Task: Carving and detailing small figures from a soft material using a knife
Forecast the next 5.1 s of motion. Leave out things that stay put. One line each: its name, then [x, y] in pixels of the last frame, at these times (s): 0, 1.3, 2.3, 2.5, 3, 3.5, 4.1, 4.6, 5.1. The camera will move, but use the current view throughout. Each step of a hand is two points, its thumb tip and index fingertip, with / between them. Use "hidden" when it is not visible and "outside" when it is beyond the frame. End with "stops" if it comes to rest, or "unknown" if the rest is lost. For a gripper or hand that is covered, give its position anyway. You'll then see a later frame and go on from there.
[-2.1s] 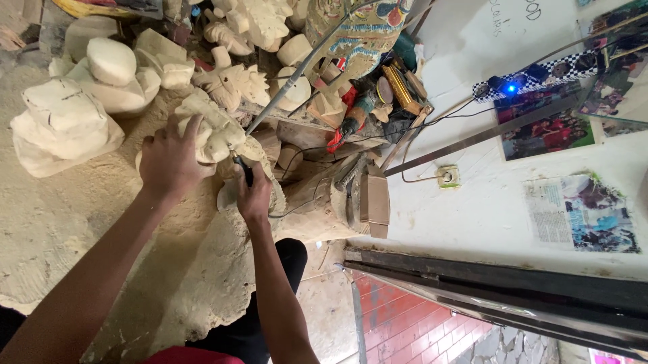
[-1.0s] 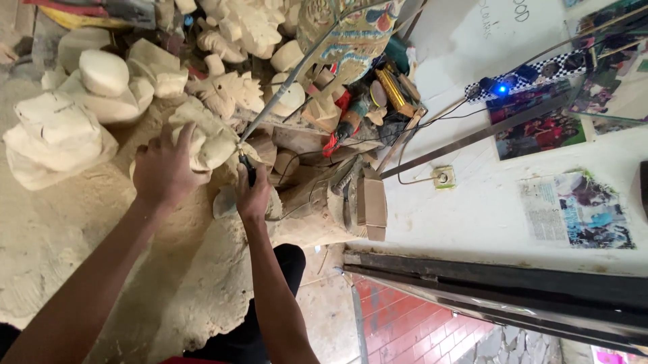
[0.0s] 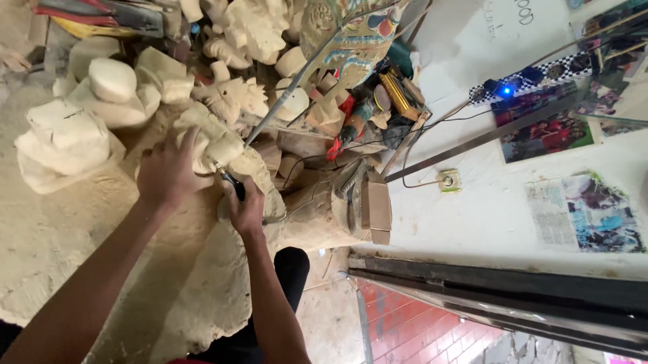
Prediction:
black corded rotary carving tool: [235, 184] [245, 178] [241, 180] [246, 180] [242, 178] [249, 177] [242, 177] [240, 179] [239, 183]
left hand: [221, 176]/[196, 129] [213, 175]/[195, 128] [211, 173]/[192, 126] [213, 177]/[193, 129] [211, 175]/[194, 129] [206, 170]/[188, 124] [198, 159]/[192, 118] [203, 171]/[192, 124] [202, 162]/[193, 123]
right hand: [221, 181]/[233, 185] [234, 171]/[243, 178] [227, 174]/[238, 183] [233, 172]/[238, 172] [230, 170]/[240, 182] [240, 173]/[244, 167] [230, 173]/[234, 166] [230, 176]/[235, 171] [226, 179]/[230, 174]

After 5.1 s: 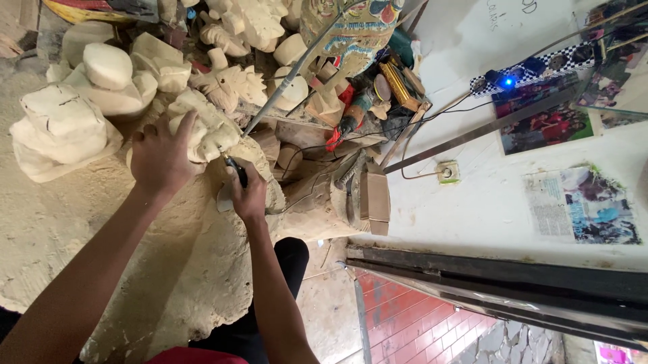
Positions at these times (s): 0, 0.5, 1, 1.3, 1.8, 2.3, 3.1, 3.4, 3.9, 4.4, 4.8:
left hand: [201, 151]/[192, 111] [203, 159]/[190, 112] [200, 153]/[195, 113] [204, 160]/[194, 115] [205, 158]/[192, 112] [201, 153]/[193, 112] [203, 152]/[197, 114] [193, 143]/[196, 114] [203, 159]/[189, 113] [218, 153]/[192, 114] [223, 161]/[200, 114]
right hand: [226, 169]/[230, 163] [225, 169]/[229, 164] [236, 160]/[240, 155] [225, 172]/[230, 166] [218, 174]/[223, 170] [230, 165]/[235, 157] [224, 172]/[231, 176] [234, 163]/[238, 156] [233, 166]/[236, 157] [237, 163]/[236, 159] [234, 158]/[234, 155]

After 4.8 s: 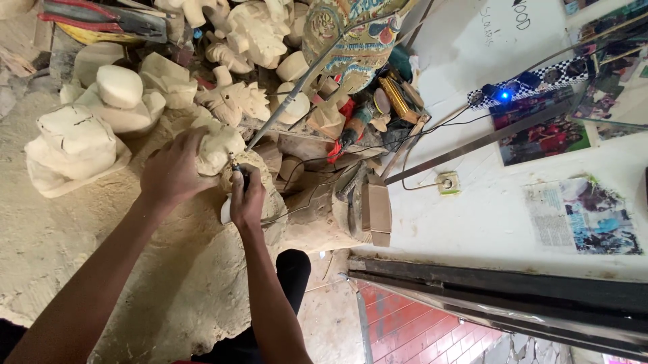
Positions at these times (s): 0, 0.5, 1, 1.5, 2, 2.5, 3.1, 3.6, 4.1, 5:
left hand: [226, 175]/[205, 131] [225, 177]/[206, 134] [224, 175]/[203, 131] [211, 170]/[202, 132] [222, 172]/[206, 132] [221, 169]/[206, 131] [213, 167]/[202, 131] [221, 169]/[205, 128] [214, 182]/[200, 126] [226, 180]/[198, 128]
right hand: [237, 172]/[237, 169] [235, 172]/[235, 169] [227, 176]/[228, 173] [228, 177]/[230, 173] [229, 176]/[232, 179] [226, 176]/[230, 179] [223, 179]/[228, 177] [236, 180]/[238, 174] [234, 175]/[230, 175] [230, 180]/[230, 179]

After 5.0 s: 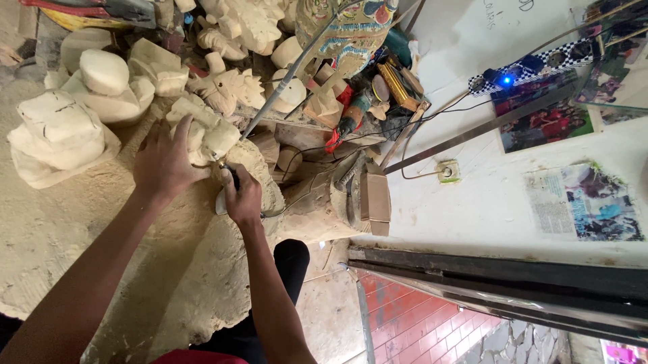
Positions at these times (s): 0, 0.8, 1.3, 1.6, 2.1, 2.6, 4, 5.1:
black corded rotary carving tool: [232, 175] [232, 177] [239, 170] [236, 173] [236, 170] [228, 174] [247, 165] [239, 173]
left hand: [219, 170]/[189, 117] [218, 169]/[190, 118] [218, 168]/[189, 116] [214, 169]/[190, 117] [192, 153]/[187, 101] [187, 162]/[193, 109] [186, 147]/[190, 111] [199, 170]/[187, 104]
right hand: [223, 170]/[223, 169] [223, 171]/[223, 170] [232, 165]/[233, 163] [228, 169]/[229, 165] [223, 168]/[225, 167] [218, 171]/[221, 167] [240, 161]/[242, 158] [229, 171]/[235, 167]

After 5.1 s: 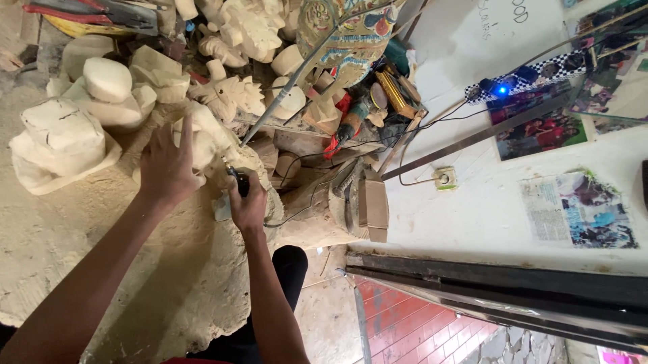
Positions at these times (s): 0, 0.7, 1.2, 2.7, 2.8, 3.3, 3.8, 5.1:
left hand: [198, 177]/[188, 111] [197, 180]/[182, 119] [214, 175]/[197, 122] [207, 175]/[191, 119] stops
right hand: [228, 177]/[235, 173] [219, 173]/[224, 165] [227, 171]/[230, 163] [220, 174]/[225, 166] [225, 171]/[229, 163] [221, 174]/[226, 165] [232, 167]/[235, 159] [226, 172]/[230, 163]

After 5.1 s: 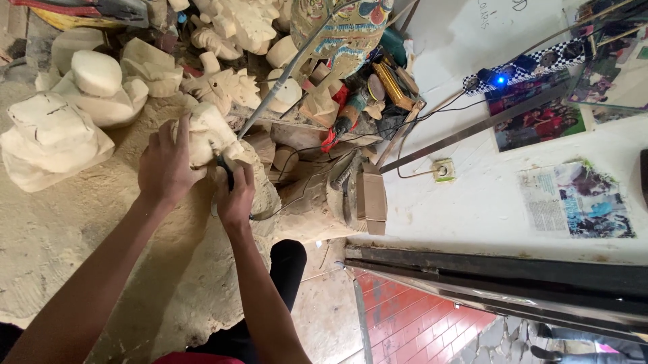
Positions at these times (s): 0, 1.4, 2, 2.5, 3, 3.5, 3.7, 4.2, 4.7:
left hand: [202, 169]/[185, 113] [201, 169]/[184, 115] [199, 166]/[182, 111] [202, 171]/[183, 109] [201, 171]/[169, 109] [204, 172]/[176, 120] [203, 172]/[180, 122] stops

